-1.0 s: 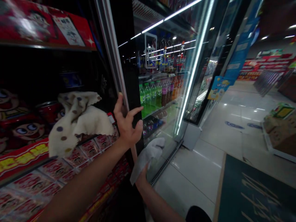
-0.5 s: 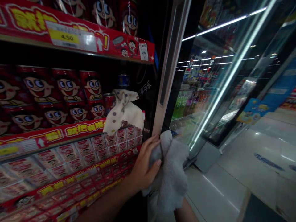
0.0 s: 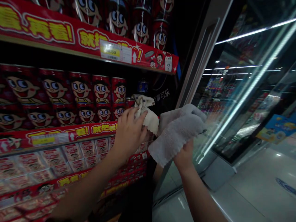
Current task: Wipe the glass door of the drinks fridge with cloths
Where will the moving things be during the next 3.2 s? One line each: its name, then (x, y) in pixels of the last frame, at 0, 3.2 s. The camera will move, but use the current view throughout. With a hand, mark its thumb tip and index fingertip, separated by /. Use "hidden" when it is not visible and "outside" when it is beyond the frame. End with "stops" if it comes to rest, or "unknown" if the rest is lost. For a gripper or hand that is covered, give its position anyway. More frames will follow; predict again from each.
grey cloth: (178, 131) (166, 121)
cream spotted cloth: (146, 113) (199, 200)
left hand: (144, 127)/(147, 114) (233, 163)/(192, 167)

